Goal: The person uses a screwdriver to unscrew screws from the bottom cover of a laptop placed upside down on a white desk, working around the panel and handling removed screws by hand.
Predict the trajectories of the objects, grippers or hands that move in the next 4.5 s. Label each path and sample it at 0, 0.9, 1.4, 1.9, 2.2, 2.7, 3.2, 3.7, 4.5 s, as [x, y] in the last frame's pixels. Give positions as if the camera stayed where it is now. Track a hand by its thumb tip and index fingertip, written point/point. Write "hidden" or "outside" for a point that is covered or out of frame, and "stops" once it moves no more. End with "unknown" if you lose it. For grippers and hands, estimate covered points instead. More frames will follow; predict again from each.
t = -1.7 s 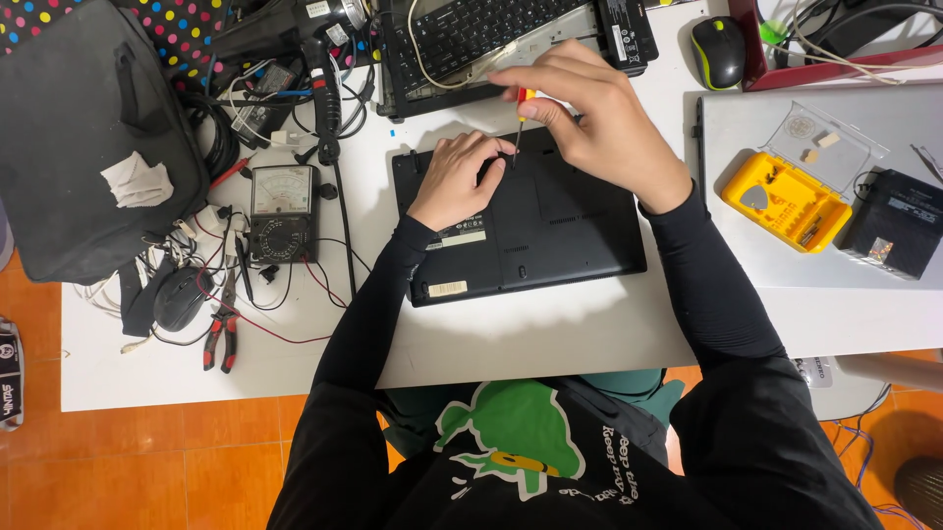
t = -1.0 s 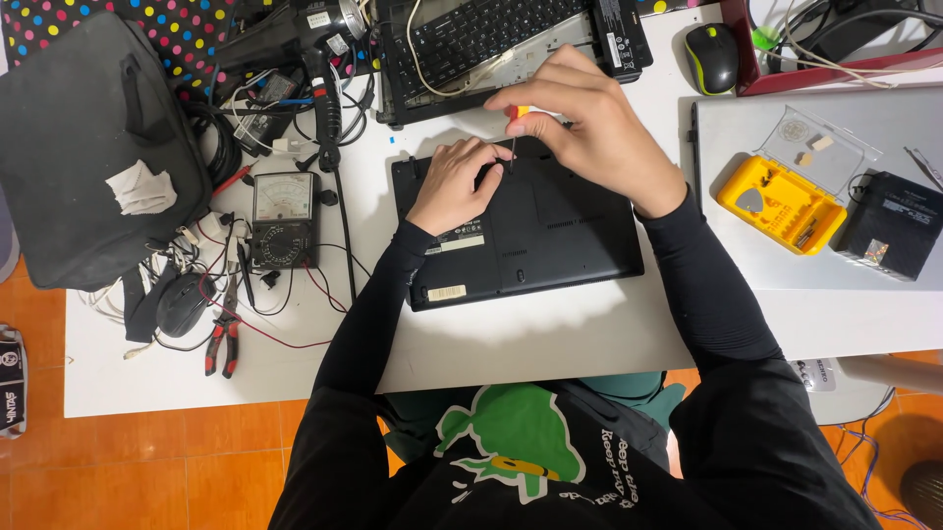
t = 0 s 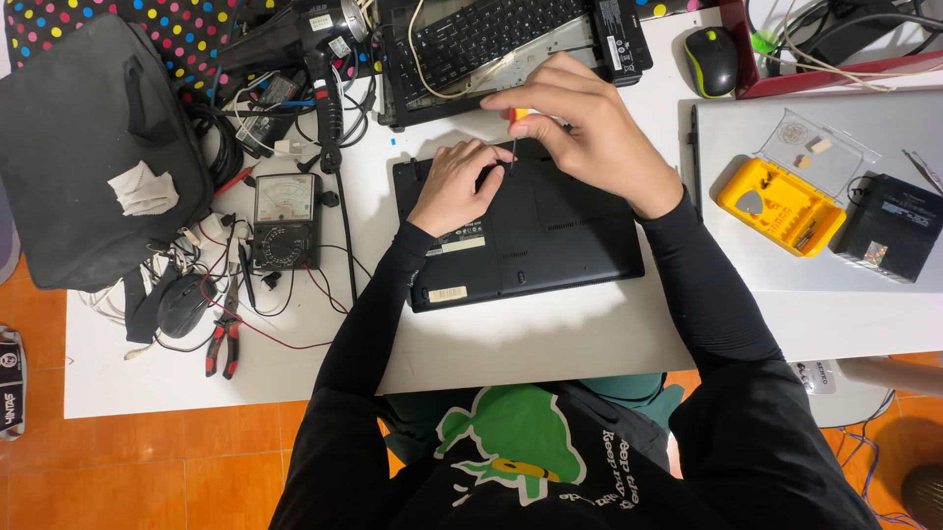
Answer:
right hand: [507, 137]/[495, 108] [507, 142]/[497, 116] [510, 140]/[494, 118] [515, 141]/[499, 122] [502, 129]/[496, 96] [503, 137]/[497, 111] [503, 126]/[507, 96] [501, 118]/[503, 91] [513, 119]/[503, 80]

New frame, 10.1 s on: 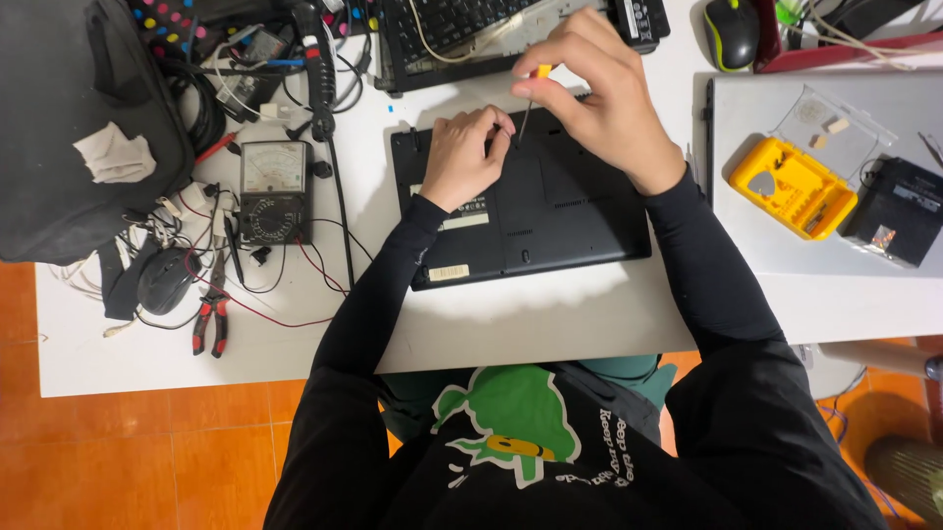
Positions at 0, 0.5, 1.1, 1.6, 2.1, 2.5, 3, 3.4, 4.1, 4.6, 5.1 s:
yellow and red screwdriver: [538, 82] [530, 82] [541, 88] [537, 80] [544, 71] [545, 81] [545, 82] [542, 87] [545, 93] [534, 107] [532, 100]
left hand: [504, 134]/[508, 134] [502, 135]/[506, 134] [525, 176]/[509, 137] [526, 181]/[507, 137] [528, 183]/[516, 134] [521, 171]/[510, 144] stops
right hand: [522, 88]/[526, 60] [529, 91]/[521, 65] [533, 89]/[530, 68] [530, 87]/[525, 52] [525, 85]/[537, 53] [540, 82]/[535, 60] [549, 87]/[532, 59] [548, 100]/[533, 68] [535, 99]/[529, 67] [523, 105]/[525, 81] [523, 107]/[513, 79]

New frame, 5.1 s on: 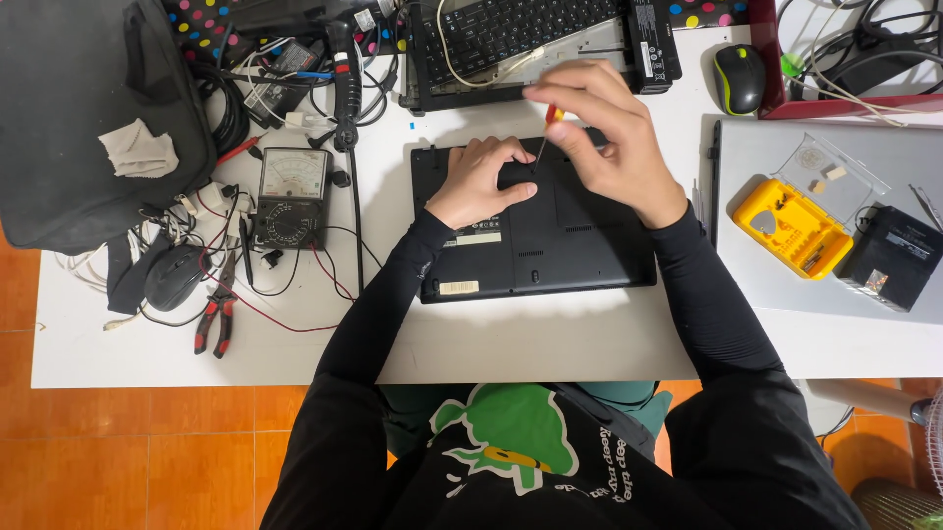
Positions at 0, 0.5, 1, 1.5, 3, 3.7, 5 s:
yellow and red screwdriver: [551, 122] [557, 120] [557, 125] [554, 115] [561, 103] [562, 107] [552, 124]
left hand: [532, 193]/[524, 166] [532, 192]/[522, 166] [532, 193]/[522, 166] [534, 204]/[517, 162] [519, 167]/[515, 169] stops
right hand: [542, 128]/[535, 101] [554, 119]/[542, 99] [547, 135]/[540, 100] [560, 117]/[544, 90] [569, 100]/[555, 81] [569, 97]/[556, 84] [533, 131]/[532, 106]

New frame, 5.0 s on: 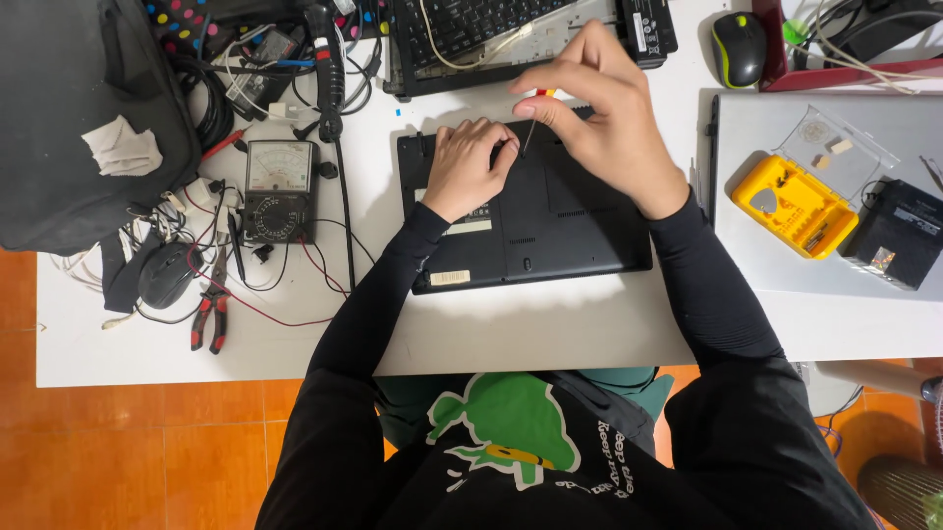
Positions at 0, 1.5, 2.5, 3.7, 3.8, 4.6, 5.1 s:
yellow and red screwdriver: [541, 102] [544, 93] [547, 88] [549, 84] [548, 84] [549, 96] [545, 89]
right hand: [522, 110]/[519, 82] [546, 96]/[528, 68] [552, 94]/[542, 73] [550, 81]/[553, 79] [545, 87]/[552, 79] [538, 103]/[534, 78] [545, 96]/[541, 80]

